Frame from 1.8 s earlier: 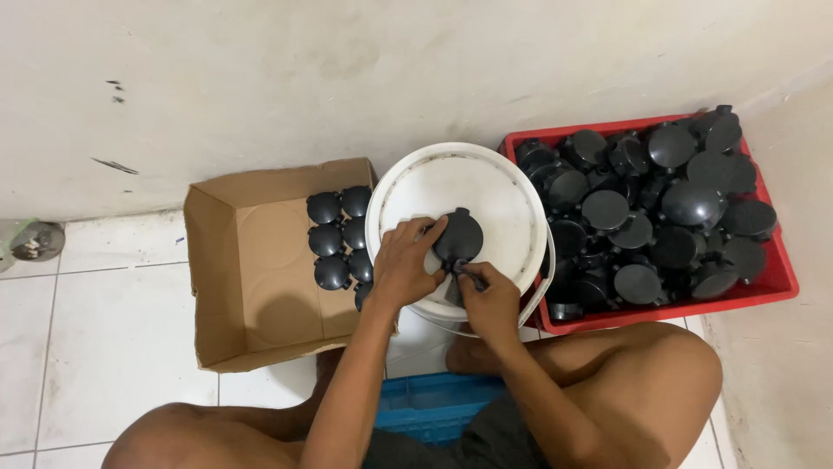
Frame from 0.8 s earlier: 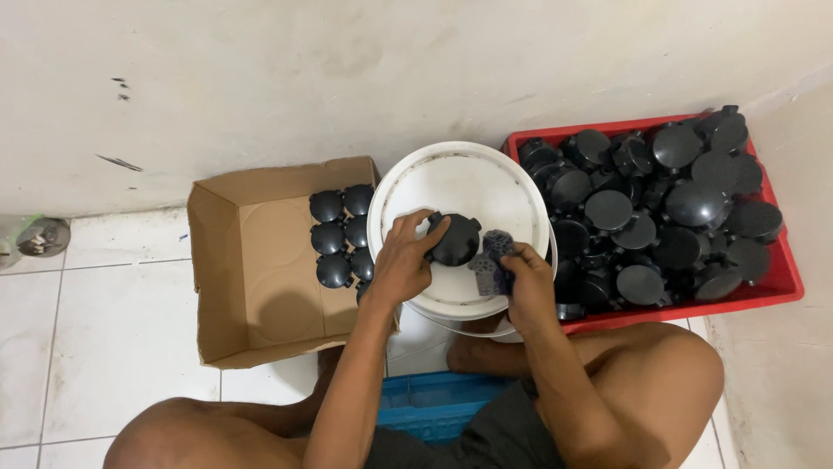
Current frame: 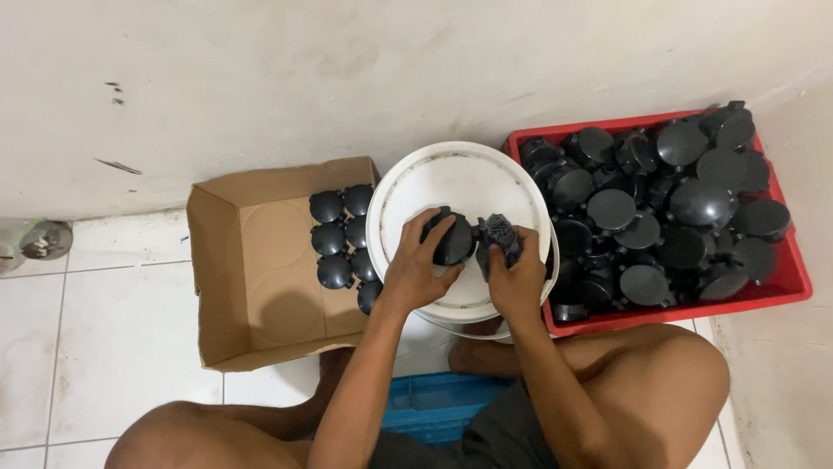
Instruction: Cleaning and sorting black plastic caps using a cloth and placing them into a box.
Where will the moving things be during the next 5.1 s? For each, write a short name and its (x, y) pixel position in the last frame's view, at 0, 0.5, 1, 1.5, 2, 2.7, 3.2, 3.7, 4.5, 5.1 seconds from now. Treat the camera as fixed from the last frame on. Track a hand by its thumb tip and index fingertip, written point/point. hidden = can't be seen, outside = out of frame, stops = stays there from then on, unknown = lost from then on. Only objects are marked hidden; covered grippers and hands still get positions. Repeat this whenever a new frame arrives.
dark blue patterned cloth: (498, 242) (491, 252) (489, 259) (501, 251) (488, 246) (470, 215) (491, 243) (489, 235) (488, 246) (492, 227)
left hand: (461, 265)/(455, 216) (449, 279)/(460, 233) (461, 269)/(463, 226) (456, 267)/(475, 233) (450, 254)/(450, 221) (458, 260)/(455, 227) (440, 241)/(433, 210) (451, 255)/(451, 225) (454, 257)/(452, 244) (452, 248)/(443, 221)
right hand: (499, 245)/(509, 233) (469, 265)/(490, 215) (470, 259)/(490, 247) (472, 247)/(485, 240) (498, 251)/(495, 235) (477, 255)/(465, 218) (507, 256)/(503, 229) (481, 251)/(491, 207) (474, 257)/(486, 217) (498, 253)/(491, 229)

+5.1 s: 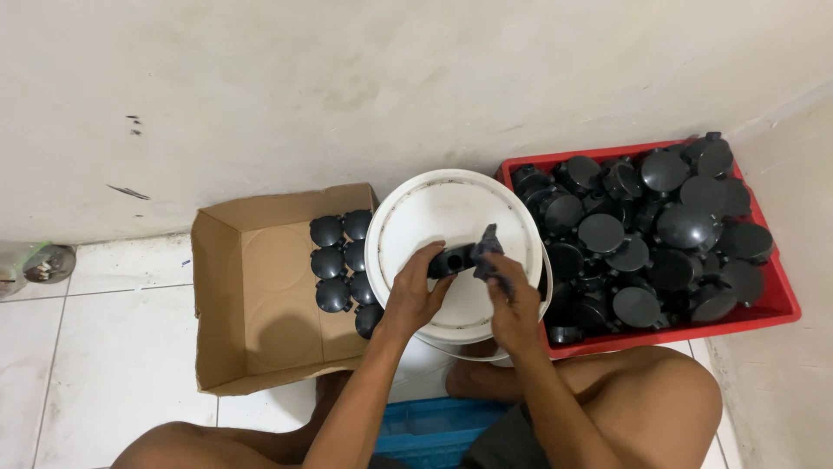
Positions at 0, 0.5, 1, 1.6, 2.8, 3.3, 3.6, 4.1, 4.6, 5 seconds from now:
dark blue patterned cloth: (489, 253) (476, 249) (490, 272) (509, 264) (465, 244) (470, 241) (478, 269) (470, 267) (461, 255) (482, 245)
left hand: (451, 274)/(443, 247) (446, 272)/(439, 247) (452, 278)/(441, 252) (463, 300)/(448, 238) (446, 286)/(442, 239) (447, 283)/(439, 229) (450, 283)/(433, 223) (446, 282)/(429, 222) (437, 284)/(424, 220) (444, 287)/(432, 222)
right hand: (495, 278)/(489, 255) (462, 298)/(464, 250) (478, 277)/(499, 240) (486, 265)/(494, 248) (435, 293)/(442, 251) (438, 282)/(446, 244) (454, 308)/(458, 275) (440, 312)/(444, 277) (432, 300)/(435, 265) (447, 280)/(459, 247)

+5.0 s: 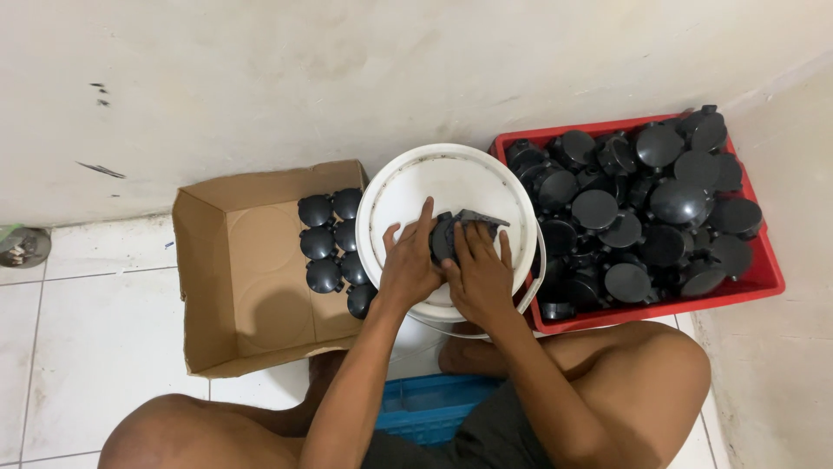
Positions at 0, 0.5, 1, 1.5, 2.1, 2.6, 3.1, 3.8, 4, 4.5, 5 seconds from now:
dark blue patterned cloth: (479, 223) (485, 235) (485, 243) (474, 247) (495, 227) (472, 242) (472, 219) (458, 237) (462, 208) (459, 213) (470, 225)
left hand: (440, 266)/(428, 199) (449, 272)/(429, 200) (442, 268)/(429, 198) (444, 258)/(439, 202) (441, 227)/(470, 224) (432, 222)/(463, 222) (437, 222)/(470, 223) (417, 222)/(455, 220) (434, 218)/(466, 219) (423, 226)/(462, 221) (408, 226)/(445, 222)
right hand: (444, 259)/(455, 225) (450, 269)/(461, 236) (450, 277)/(462, 243) (446, 282)/(453, 250) (450, 282)/(451, 242) (452, 284)/(451, 273) (470, 245)/(463, 229) (441, 286)/(448, 243) (454, 257)/(466, 211) (456, 253)/(465, 215) (473, 252)/(475, 227)

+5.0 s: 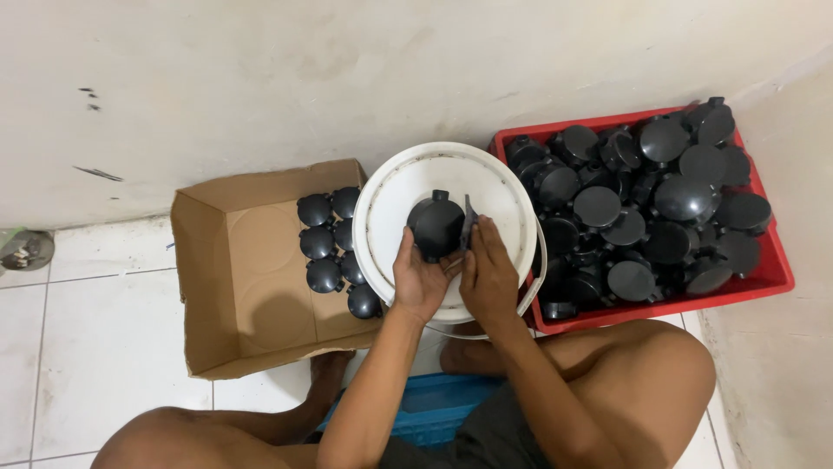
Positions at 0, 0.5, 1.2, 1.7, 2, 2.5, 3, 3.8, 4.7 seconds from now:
black plastic cap: (436, 225) (436, 231) (442, 233) (435, 236) (428, 233) (321, 226) (302, 296) (328, 309) (323, 302)
dark blue patterned cloth: (467, 223) (475, 245) (503, 239) stops
left hand: (403, 225)/(441, 220) (397, 228)/(446, 233) (405, 229)/(455, 236) (417, 238)/(409, 212) (411, 239)/(399, 212) (314, 239)/(296, 218) (295, 304)/(291, 294) (323, 321)/(328, 326) (314, 312)/(304, 304)
right hand: (469, 250)/(471, 225) (468, 248)/(472, 229) (478, 243)/(475, 229) (473, 240)/(475, 231) (468, 236)/(467, 227) (357, 242)/(364, 210) (316, 314)/(323, 294) (329, 314)/(344, 308) (334, 317)/(339, 305)

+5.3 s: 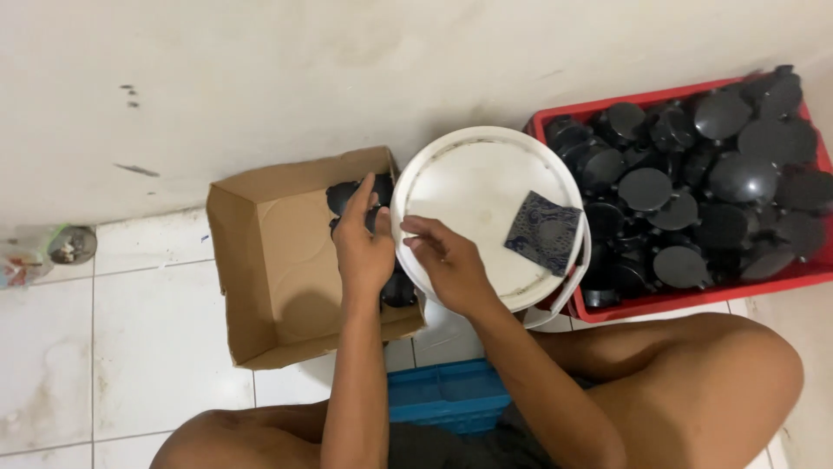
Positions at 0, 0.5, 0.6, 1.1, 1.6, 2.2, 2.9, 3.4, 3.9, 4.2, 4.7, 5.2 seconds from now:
dark blue patterned cloth: (543, 233) (543, 233) (543, 233) (543, 233) (543, 233) (543, 233) (554, 209) (557, 197) (499, 207) (490, 211) (490, 204) (489, 201)
black plastic cap: (600, 169) (600, 169) (600, 169) (600, 169) (606, 168) (598, 155) (478, 211) (484, 214) (480, 219) (476, 223) (477, 219) (476, 216)
left hand: (381, 214)/(368, 177) (637, 226)/(644, 186) (651, 224)/(647, 190) (616, 168)/(581, 157) (604, 166)/(579, 155) (573, 175)/(567, 141) (464, 226)/(449, 203) (490, 250)/(465, 176) (489, 249)/(464, 174) (479, 248)/(459, 173) (478, 249)/(459, 176) (492, 254)/(459, 177)
right hand: (416, 241)/(404, 218) (665, 210)/(665, 184) (682, 216)/(685, 195) (646, 175)/(647, 157) (631, 178)/(634, 157) (630, 178)/(640, 147) (524, 218)/(528, 194) (575, 203)/(579, 202) (495, 239)/(495, 206) (480, 269)/(470, 234) (473, 246)/(464, 220) (484, 233)/(474, 202)

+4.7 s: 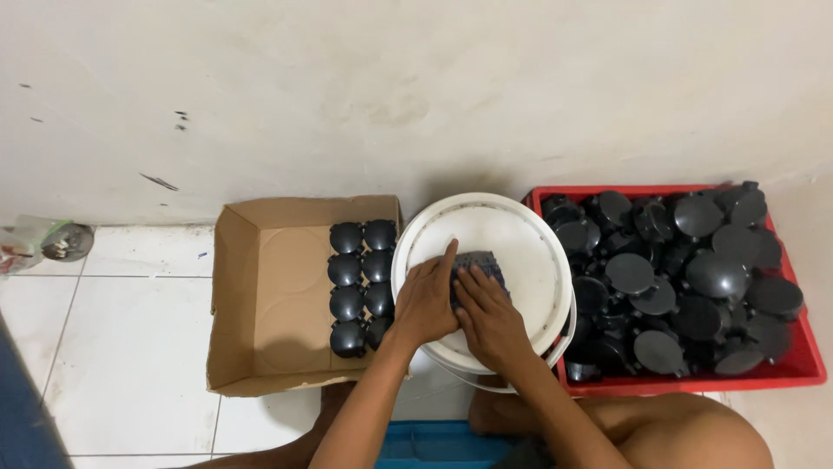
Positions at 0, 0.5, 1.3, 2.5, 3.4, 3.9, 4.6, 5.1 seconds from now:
dark blue patterned cloth: (478, 271) (477, 268) (478, 278) (494, 269) (493, 284) (482, 259) (496, 258) (502, 266)
right hand: (457, 308)/(452, 283) (468, 298)/(463, 267) (454, 328)/(455, 291) (467, 303)/(481, 269) (467, 331)/(480, 290) (488, 271)/(490, 256) (468, 271)/(463, 261) (497, 272)/(503, 264)

